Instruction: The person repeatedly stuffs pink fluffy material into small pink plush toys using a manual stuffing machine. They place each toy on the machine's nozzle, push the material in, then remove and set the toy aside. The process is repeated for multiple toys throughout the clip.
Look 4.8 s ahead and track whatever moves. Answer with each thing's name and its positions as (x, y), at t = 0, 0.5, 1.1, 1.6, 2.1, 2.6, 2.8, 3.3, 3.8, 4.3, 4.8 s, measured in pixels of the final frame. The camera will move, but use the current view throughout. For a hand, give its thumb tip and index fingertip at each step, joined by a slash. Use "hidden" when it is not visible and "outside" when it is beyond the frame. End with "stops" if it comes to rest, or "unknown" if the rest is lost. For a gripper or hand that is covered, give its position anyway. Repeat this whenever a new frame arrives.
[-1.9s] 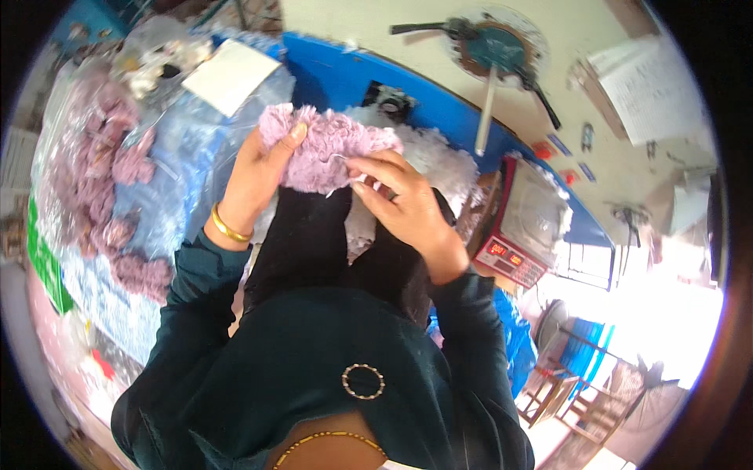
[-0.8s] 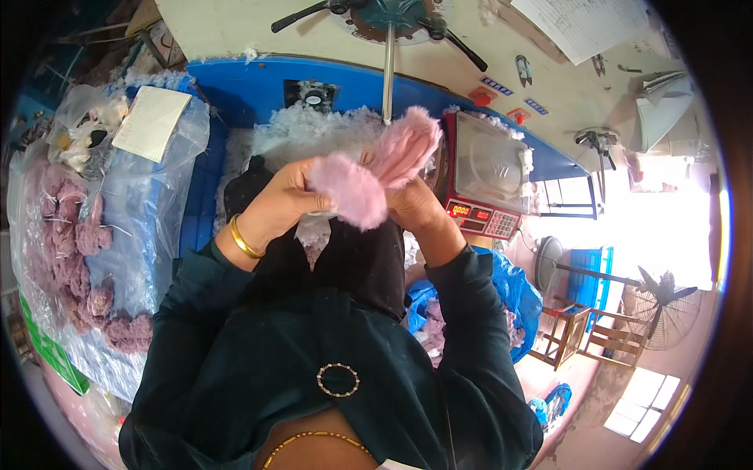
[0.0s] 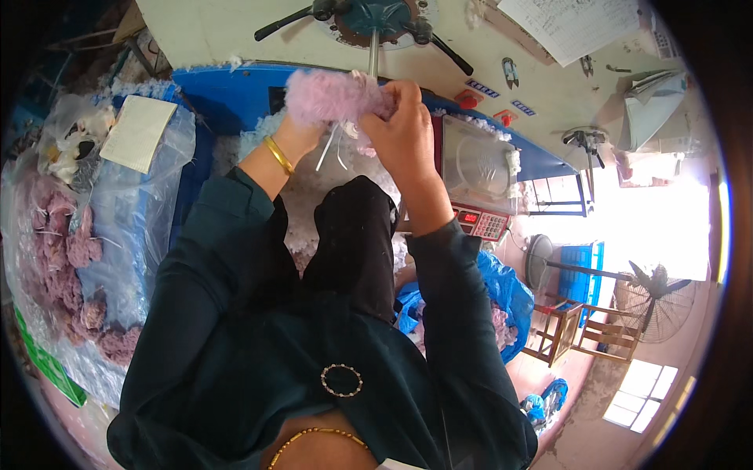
pink plush bunny toy: (344, 106) (368, 107) (382, 94) (371, 123) (339, 159) (361, 90) (355, 108) (352, 96) (351, 96) (369, 78) (351, 77)
left hand: (343, 93)/(355, 85) (352, 106)/(356, 93) (375, 127)/(362, 104) (346, 136)/(347, 116) (342, 149)/(360, 123) (377, 143)/(359, 129) (366, 166)/(350, 144) (373, 132)/(365, 142) (366, 114)/(371, 105) (360, 134)/(369, 108) (356, 133)/(363, 110)
right hand: (365, 112)/(384, 95) (380, 69)/(390, 65) (389, 42)/(395, 45) (393, 106)/(381, 102) (345, 189)/(362, 180) (368, 76)/(380, 81) (366, 104)/(381, 112) (364, 68)/(376, 74) (362, 67)/(373, 78) (379, 97)/(375, 101) (376, 88)/(385, 103)

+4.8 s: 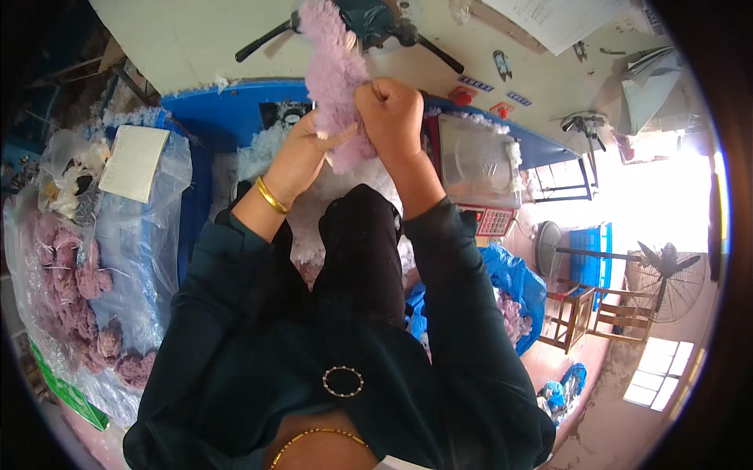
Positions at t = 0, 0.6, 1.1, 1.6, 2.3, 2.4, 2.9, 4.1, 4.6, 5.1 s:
pink plush bunny toy: (337, 92) (366, 133) (344, 123) (337, 121) (350, 132) (349, 144) (470, 168) (412, 174) (356, 130) hidden
pink plush bunny toy: (134, 370) (134, 370) (134, 370) (134, 370) (134, 370) (134, 370) (134, 370) (137, 236) (227, 233) (279, 258)
left hand: (347, 148)/(352, 124) (356, 132)/(369, 127) (350, 132)/(364, 120) (331, 135)/(339, 118) (348, 136)/(340, 120) (343, 151)/(337, 132) (232, 217)/(230, 200) (126, 251)/(125, 249) (202, 226)/(199, 210) (271, 247)/(274, 217)
right hand: (363, 101)/(374, 114) (385, 120)/(388, 109) (340, 143)/(365, 102) (319, 141)/(365, 97) (342, 119)/(358, 115) (332, 143)/(354, 126) (463, 163)/(467, 153) (411, 216)/(423, 166) (339, 160)/(375, 112) (432, 262)/(428, 230)

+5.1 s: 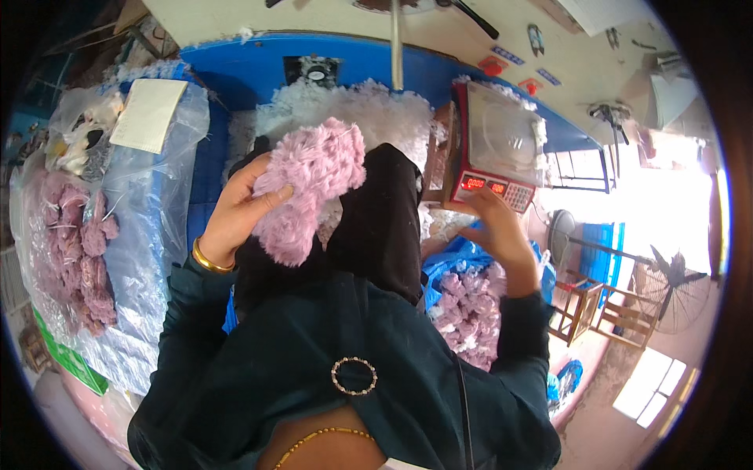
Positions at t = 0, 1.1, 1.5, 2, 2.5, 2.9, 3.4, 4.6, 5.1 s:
pink plush bunny toy: (304, 186) (391, 147) (366, 61) (387, 67) (397, 70) (396, 78) (389, 106) (375, 82) (375, 76)
left hand: (289, 192)/(294, 162) (370, 137)/(368, 130) (367, 55)/(375, 52) (364, 59)/(377, 63) (387, 108)/(373, 89) (390, 114)/(365, 90) (351, 94)/(370, 94) (375, 112)/(373, 101) (400, 131)/(390, 125)
right hand: (455, 225)/(454, 191) (396, 161)/(387, 135) (385, 74)/(404, 55) (406, 37)/(412, 22) (404, 47)/(408, 51) (410, 34)/(415, 33) (407, 121)/(384, 120) (383, 65)/(400, 75) (381, 42)/(398, 57)

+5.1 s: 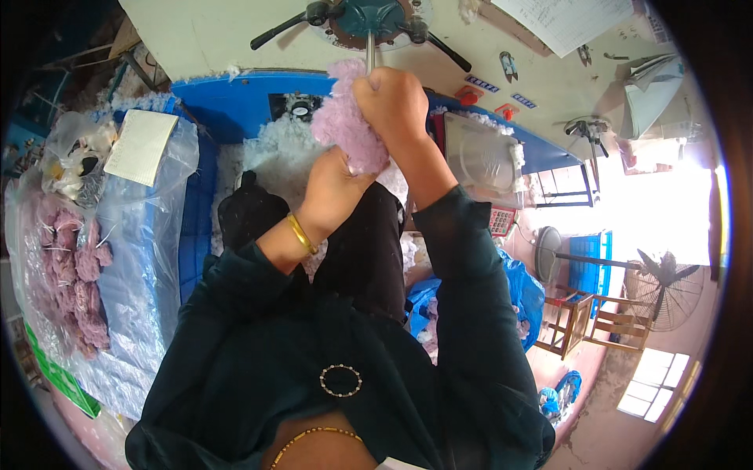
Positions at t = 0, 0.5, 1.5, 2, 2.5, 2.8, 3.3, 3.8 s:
pink plush bunny toy: (349, 123) (347, 112) (349, 94) (381, 122) (364, 101) (348, 107) (346, 111) (364, 120)
left hand: (378, 169)/(369, 163) (354, 135)/(363, 119) (363, 141)/(363, 118) (353, 109)/(372, 118) (376, 119)/(385, 110) (338, 120)/(346, 105) (345, 141)/(338, 118) (367, 133)/(352, 104)
right hand: (359, 82)/(376, 96) (358, 80)/(372, 91) (365, 97)/(379, 112) (396, 106)/(396, 117) (365, 124)/(378, 104) (330, 132)/(365, 99) (348, 114)/(361, 104) (372, 91)/(368, 89)

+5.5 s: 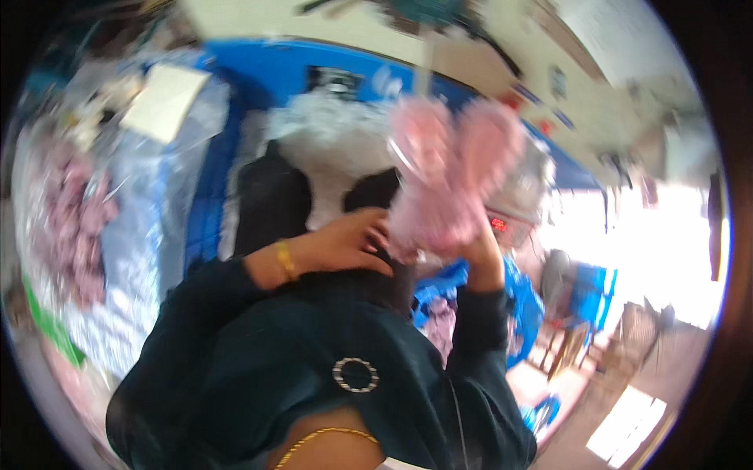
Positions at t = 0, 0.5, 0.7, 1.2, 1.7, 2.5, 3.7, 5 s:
pink plush bunny toy: hidden (87, 260) (109, 263) (197, 190) (346, 185) (405, 130) (425, 105) (391, 118)
left hand: (383, 264)/(389, 230) (100, 257)/(84, 257) (111, 263)/(103, 262) (182, 185)/(182, 178) (335, 182)/(337, 168) (395, 103)/(401, 95) (411, 130)/(403, 107) (393, 99)/(418, 100)
right hand: (433, 208)/(440, 173) (528, 263)/(523, 253) (501, 242)/(501, 233) (265, 222)/(254, 188) (353, 209)/(344, 168) (421, 139)/(432, 123) (437, 69)/(442, 63) (403, 122)/(421, 131)

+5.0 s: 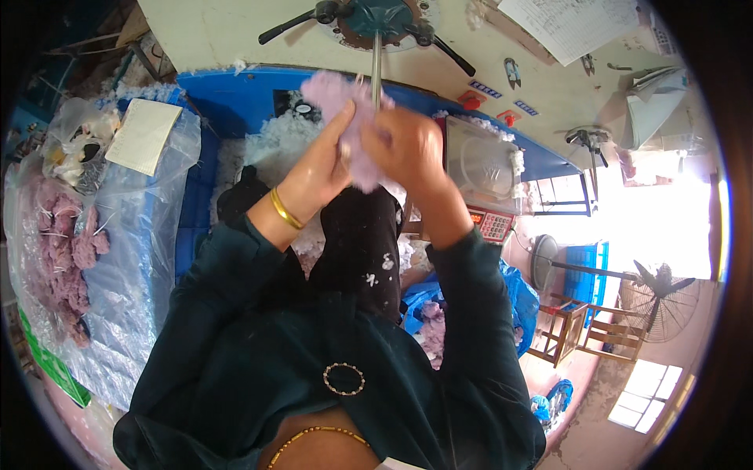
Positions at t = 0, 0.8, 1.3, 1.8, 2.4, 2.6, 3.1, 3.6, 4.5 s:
pink plush bunny toy: (353, 127) (359, 97) (355, 95) (365, 116) (361, 77) (357, 103) (381, 119) (368, 110) (360, 121)
left hand: (352, 110)/(377, 107) (351, 91)/(363, 99) (364, 112)/(355, 111) (362, 149)/(370, 130) (367, 115)/(366, 97) (365, 143)/(368, 117) (365, 118)/(369, 110) (378, 137)/(376, 118) (361, 127)/(358, 111)
right hand: (364, 130)/(382, 136) (362, 59)/(374, 70) (366, 66)/(373, 78) (381, 122)/(394, 135) (376, 88)/(389, 103) (376, 111)/(386, 127) (413, 110)/(406, 112) (382, 115)/(381, 101) (374, 98)/(373, 97)

